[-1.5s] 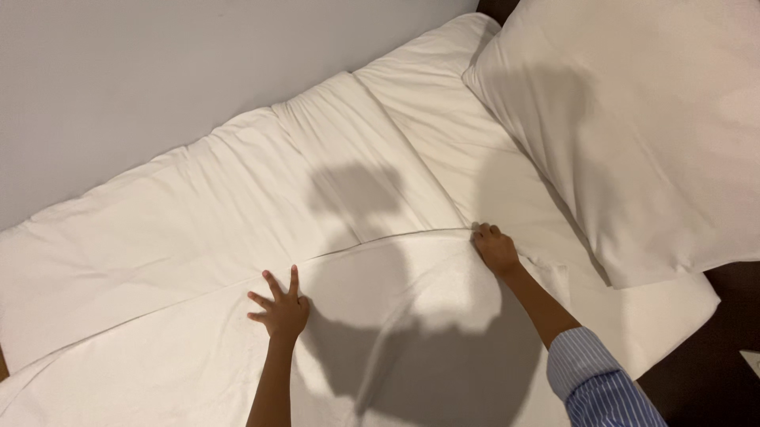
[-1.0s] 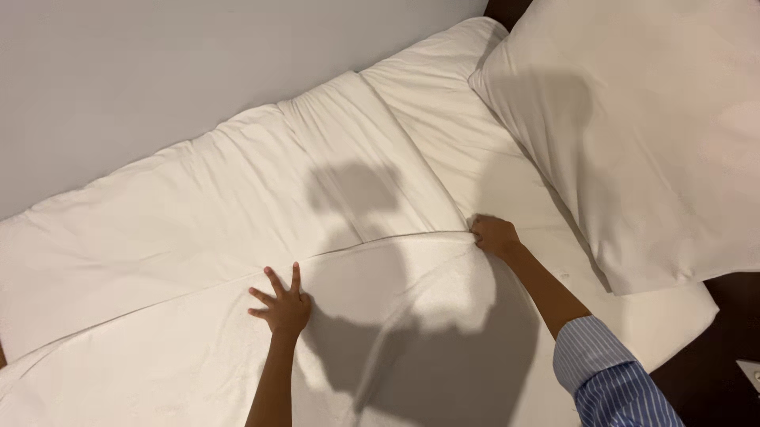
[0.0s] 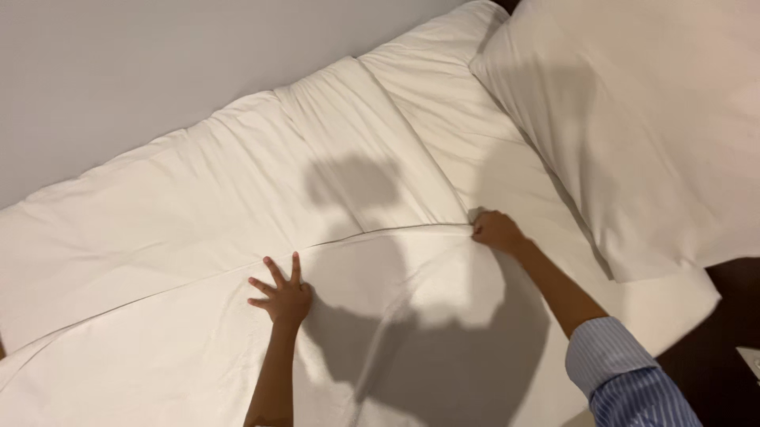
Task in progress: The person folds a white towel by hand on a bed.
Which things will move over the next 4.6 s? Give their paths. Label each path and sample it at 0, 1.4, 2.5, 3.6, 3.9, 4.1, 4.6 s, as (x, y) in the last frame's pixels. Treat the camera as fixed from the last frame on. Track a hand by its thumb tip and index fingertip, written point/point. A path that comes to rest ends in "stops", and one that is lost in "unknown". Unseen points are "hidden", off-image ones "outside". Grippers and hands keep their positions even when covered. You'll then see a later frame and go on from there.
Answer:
white towel: (332, 346) (317, 362) (321, 357) (324, 360) (323, 357) (325, 356) (317, 355)
left hand: (301, 287)/(295, 255) (313, 279)/(314, 250) stops
right hand: (471, 235)/(475, 233) (454, 241)/(456, 240) (445, 247)/(448, 246) (441, 253)/(441, 239) (437, 256)/(435, 244) (432, 265)/(431, 262) (438, 260)/(437, 254)

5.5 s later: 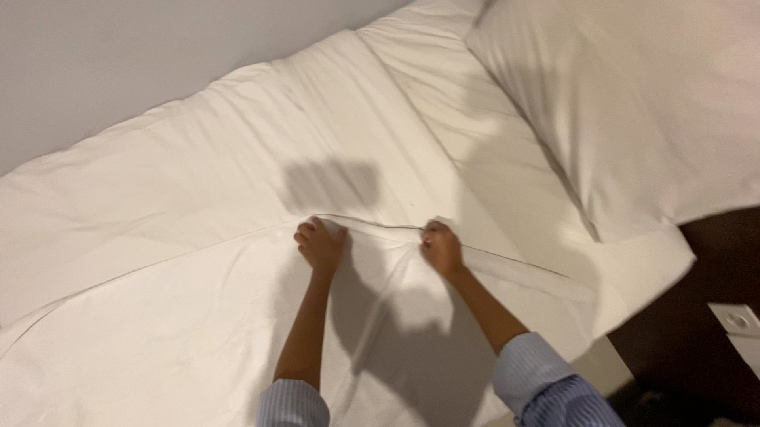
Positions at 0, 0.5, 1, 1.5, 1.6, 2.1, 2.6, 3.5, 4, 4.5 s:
white towel: (327, 338) (336, 272) (346, 302) (289, 327) (290, 339) (253, 368) (324, 365) (350, 357) (262, 387) (262, 387)
left hand: (345, 230)/(314, 222) (400, 210)/(399, 195) (384, 223)/(384, 217) (405, 242)/(392, 219) (425, 265)/(405, 244) (484, 382)/(477, 385) (513, 358)/(502, 372) (532, 389)/(520, 391) (542, 396)/(534, 405) outside
right hand: (423, 245)/(423, 243) (395, 207)/(394, 206) (532, 295)/(567, 287) (523, 318)/(548, 313) (528, 327)/(553, 314) (527, 335)/(539, 326) (539, 342)/(538, 336) (537, 365)/(535, 350) (557, 347)/(556, 332) (560, 290)/(559, 280)

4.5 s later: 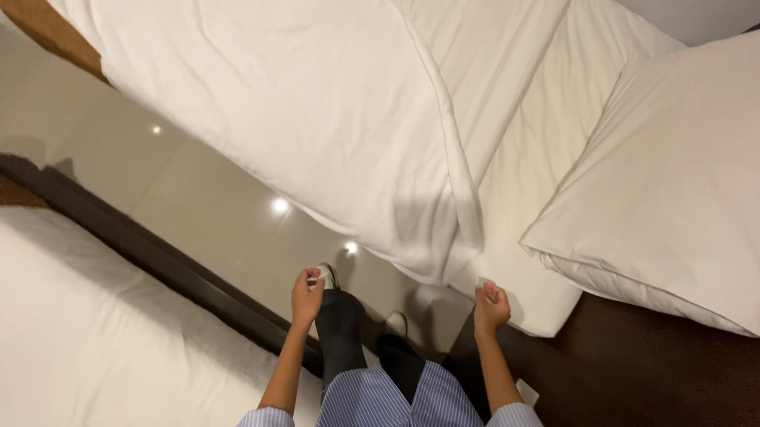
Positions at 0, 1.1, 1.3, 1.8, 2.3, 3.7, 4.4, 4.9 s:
white towel: (285, 95) (285, 95) (289, 87) (288, 58) (298, 41) (290, 50) stops
left hand: (323, 280)/(321, 272) (394, 61)/(394, 63) (400, 46)/(397, 52) (399, 35)/(397, 38) (410, 29)/(407, 32) (401, 51)/(415, 37) (403, 57)/(415, 42) (404, 59)/(415, 44)
right hand: (477, 286)/(485, 283) (448, 138)/(452, 132) (447, 128)/(453, 124) (440, 113)/(442, 118) (447, 106)/(449, 105) (436, 109)/(432, 109) (433, 119)/(438, 113) (423, 106)/(429, 102)

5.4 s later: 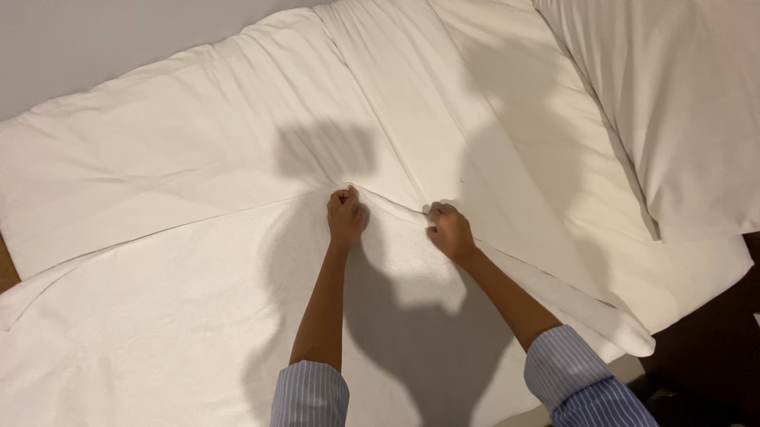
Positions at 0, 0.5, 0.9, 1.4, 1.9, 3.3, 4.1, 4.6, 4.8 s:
white towel: (283, 325) (281, 323) (280, 326) (279, 324) (280, 326) (272, 321) (267, 324) (264, 325) (262, 328)
left hand: (362, 207)/(354, 186) (363, 209)/(354, 187) (366, 207)/(355, 187) (378, 207)/(353, 186) (376, 208)/(354, 185) (383, 217)/(354, 185) (383, 221)/(356, 185) (380, 225)/(356, 185) (379, 227)/(358, 187)
right hand: (432, 229)/(431, 221) (426, 234)/(427, 232) (421, 233)/(421, 222) (413, 235)/(415, 233) (408, 233)/(409, 226) (403, 242)/(406, 233) (394, 246)/(399, 244) (391, 246)/(394, 236) (391, 241)/(389, 236)

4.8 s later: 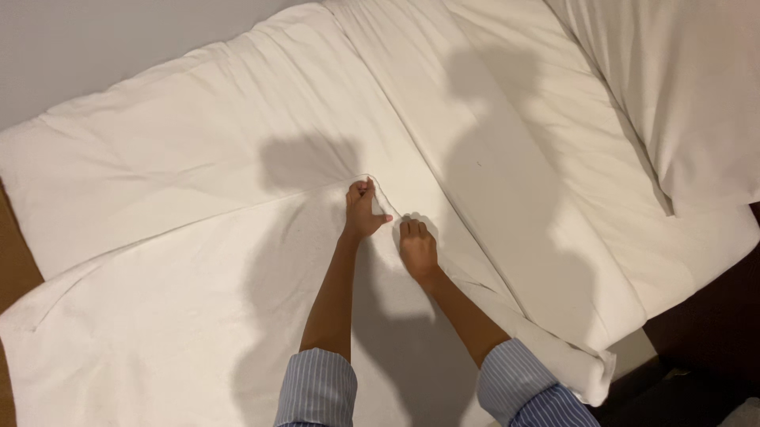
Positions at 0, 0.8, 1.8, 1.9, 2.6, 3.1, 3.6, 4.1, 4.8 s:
white towel: (285, 323) (288, 320) (285, 315) (284, 314) (287, 311) (280, 306) (290, 313) (291, 346) (302, 345)
left hand: (395, 219)/(372, 180) (386, 197)/(368, 180) (380, 197)/(360, 186) (379, 198)/(366, 189) (375, 183)/(369, 181) (390, 218)/(384, 206) (399, 231)/(383, 212) (398, 228)/(384, 209) (405, 239)/(390, 220)
right hand: (408, 232)/(406, 227) (401, 230)/(398, 232) (404, 239)/(405, 225) (401, 239)/(402, 227) (397, 235)/(397, 234) (398, 242)/(397, 241) (422, 264)/(422, 256) (457, 298)/(455, 301) (453, 306)/(469, 308)

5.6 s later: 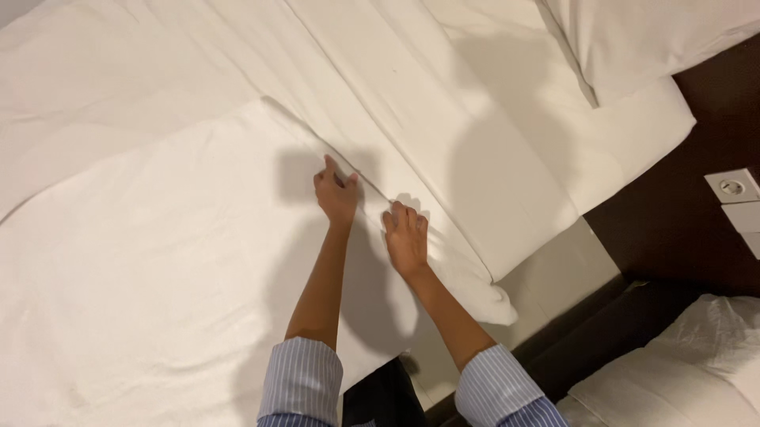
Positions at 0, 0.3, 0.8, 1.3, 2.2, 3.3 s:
white towel: (208, 279) (205, 253) (201, 251) (198, 243) (173, 250) (174, 269)
left hand: (355, 170)/(325, 154) (342, 153)/(315, 136) (346, 159)/(322, 141) (346, 159)/(322, 139) (341, 156)/(318, 137) (364, 192)/(353, 170)
right hand: (386, 227)/(384, 212) (386, 224)/(383, 217) (386, 230)/(400, 216) (386, 220)/(385, 212) (358, 205)/(364, 206) (319, 123)/(311, 115)

